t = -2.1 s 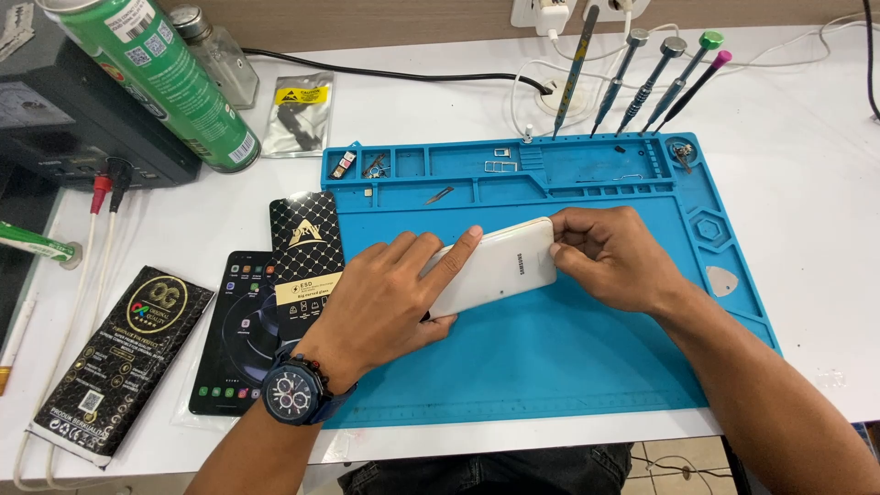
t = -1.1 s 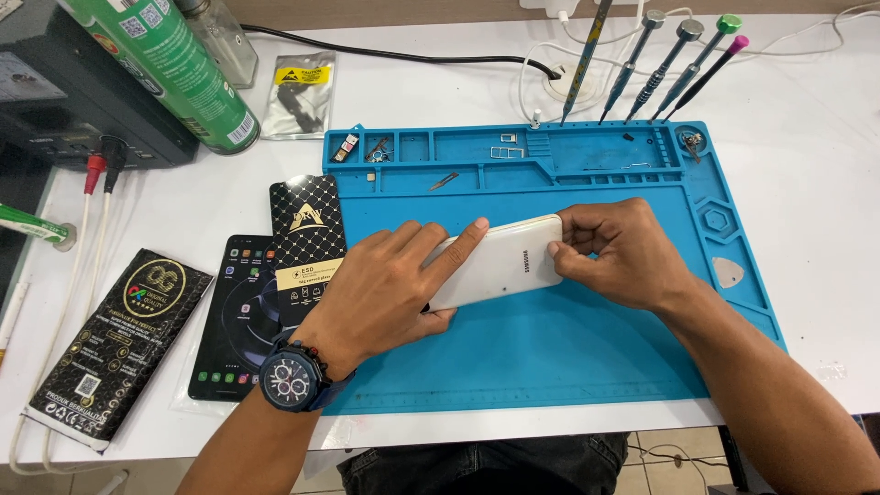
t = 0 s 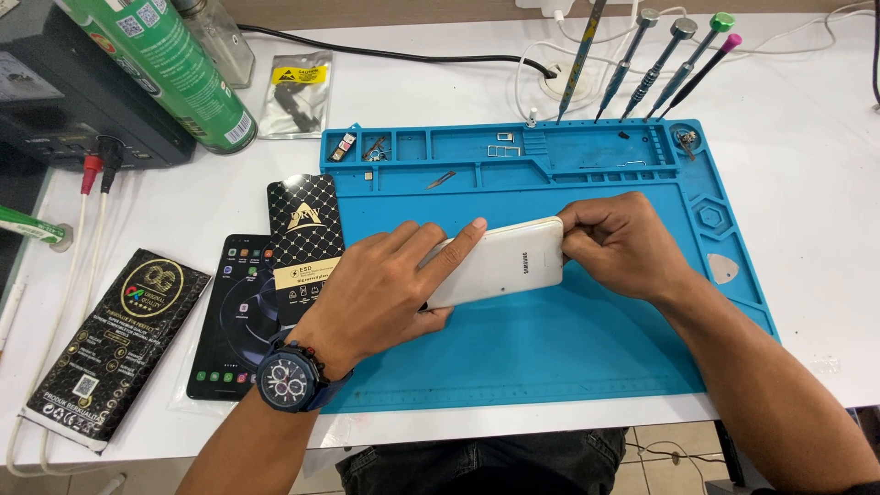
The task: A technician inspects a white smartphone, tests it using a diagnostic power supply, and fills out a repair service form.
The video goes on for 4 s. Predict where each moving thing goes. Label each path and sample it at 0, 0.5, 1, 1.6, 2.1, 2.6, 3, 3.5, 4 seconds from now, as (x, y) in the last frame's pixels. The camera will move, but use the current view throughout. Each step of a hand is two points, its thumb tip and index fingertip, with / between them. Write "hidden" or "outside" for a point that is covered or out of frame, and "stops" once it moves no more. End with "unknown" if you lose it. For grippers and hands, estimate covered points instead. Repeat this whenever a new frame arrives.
white Samsung smartphone: (488, 265) (473, 255) (473, 252) (482, 256) (497, 290) (478, 293) (475, 288) (486, 294) (486, 292)
left hand: (441, 300)/(481, 224) (440, 302)/(468, 216) (440, 301)/(463, 212) (439, 304)/(459, 209) (452, 300)/(487, 249) (461, 266)/(444, 253) (456, 267)/(446, 253) (448, 265)/(461, 255) (448, 263)/(461, 256)
right hand: (566, 230)/(543, 238) (538, 233)/(548, 201) (541, 218)/(546, 203) (564, 213)/(550, 206) (585, 185)/(570, 190) (558, 225)/(559, 223) (611, 171)/(608, 156) (735, 152)/(700, 167) (688, 145)/(686, 136)

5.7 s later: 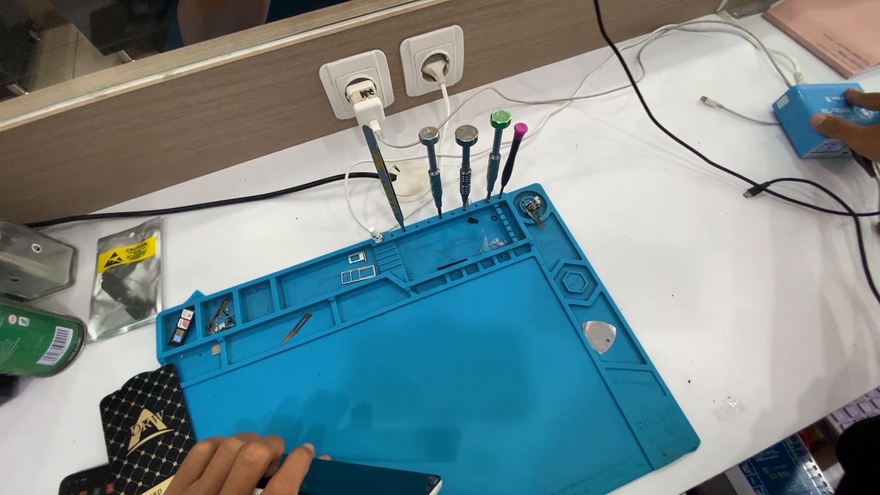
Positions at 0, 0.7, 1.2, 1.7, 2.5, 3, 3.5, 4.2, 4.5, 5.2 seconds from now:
white Samsung smartphone: (355, 481) (338, 484) (345, 488) (345, 494) outside outside outside (350, 494) outside outside
blue USB charging station with display: hidden (811, 136) (793, 183) (780, 202) (753, 213) (763, 224) (765, 227) (747, 216) (743, 224) (739, 225)
left hand: (318, 474)/(309, 447) (300, 460)/(307, 456) (321, 473)/(310, 460) (309, 474)/(313, 467) (304, 472)/(310, 469) (306, 475)/(309, 468) (307, 473)/(309, 468) (310, 465)/(316, 462) (304, 461)/(314, 463) (304, 471)/(311, 465)

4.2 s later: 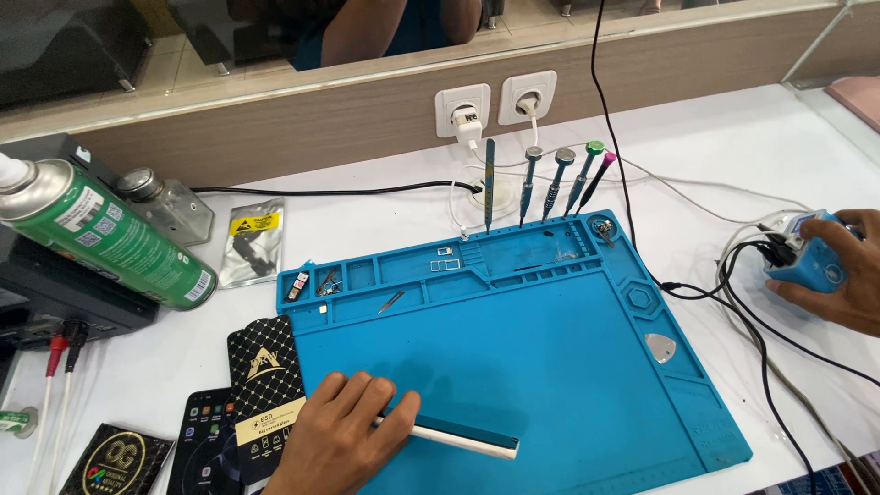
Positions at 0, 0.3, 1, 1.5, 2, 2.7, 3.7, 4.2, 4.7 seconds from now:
right hand: (775, 290)/(803, 230) (767, 291)/(793, 234) (759, 292)/(795, 231) (758, 292)/(795, 232) (757, 289)/(795, 230) (757, 283)/(794, 232) (772, 279)/(817, 215) (773, 282)/(820, 216) (771, 287)/(821, 214)

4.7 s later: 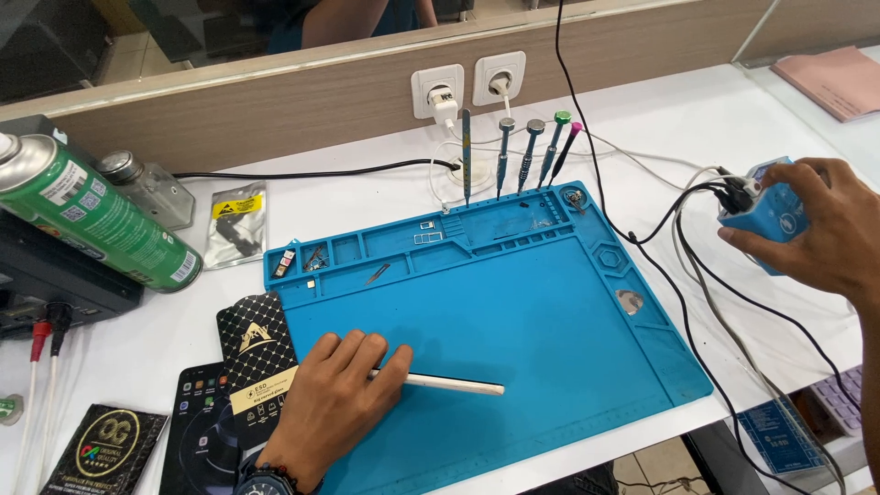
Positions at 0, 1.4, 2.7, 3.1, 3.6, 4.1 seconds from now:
blue USB charging station with display: (766, 210) (768, 210) (771, 215) (766, 216) (785, 235) (780, 234)
right hand: (729, 240)/(768, 170) (729, 235)/(769, 171) (736, 260)/(794, 180) (735, 261)/(787, 181) (746, 281)/(803, 221) (745, 280)/(799, 218)

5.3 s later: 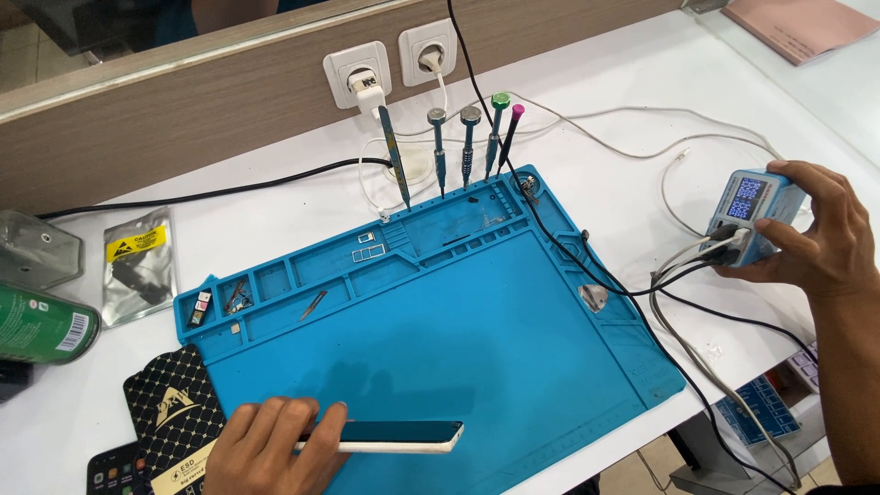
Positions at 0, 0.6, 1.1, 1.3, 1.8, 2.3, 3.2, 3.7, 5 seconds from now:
white Samsung smartphone: (371, 437) (373, 436) (374, 436) (374, 438) (376, 436) (375, 437) (383, 432) (315, 374) (376, 416)
blue USB charging station with display: (753, 217) (755, 216) (754, 208) (752, 209) (751, 208) (751, 209) (710, 203) (676, 255) (676, 255)
left hand: (346, 422)/(340, 413) (335, 420)/(341, 412) (338, 422)/(341, 411) (338, 420)/(342, 411) (337, 420)/(342, 411) (346, 423)/(342, 413) (344, 412)/(349, 404) (356, 450)/(271, 361) (392, 451)/(352, 368)
right hand: (717, 266)/(756, 223) (713, 260)/(761, 217) (713, 254)/(756, 215) (712, 256)/(754, 213) (705, 254)/(753, 212) (709, 253)/(752, 211) (688, 236)/(698, 175) (588, 353)/(579, 255) (413, 399)/(417, 383)

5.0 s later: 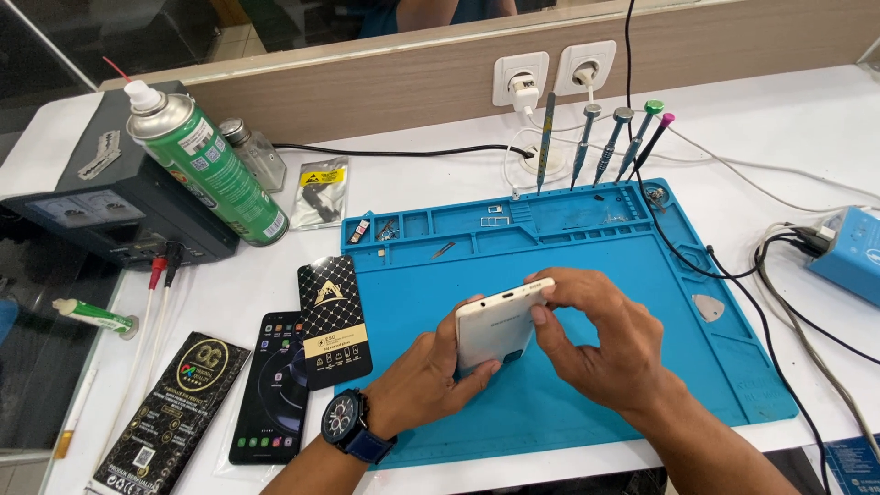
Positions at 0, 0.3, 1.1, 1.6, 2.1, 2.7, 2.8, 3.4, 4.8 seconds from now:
white Samsung smartphone: (495, 327) (499, 285) (451, 327) (458, 334) (458, 344) stops
left hand: (494, 371)/(476, 294) (451, 325)/(414, 264) (461, 318)/(419, 267) (479, 335)/(438, 275) (478, 339)/(439, 274) (479, 344)/(440, 280) (477, 342)/(439, 278) (477, 340)/(438, 275) (473, 328)/(434, 272)
right hand: (537, 311)/(547, 296) (574, 289)/(598, 223) (484, 351)/(475, 350) (499, 336)/(495, 358) (507, 344)/(512, 372) (518, 351)/(509, 373) (502, 353)/(507, 373) (503, 354)/(503, 371) (497, 332)/(487, 334)

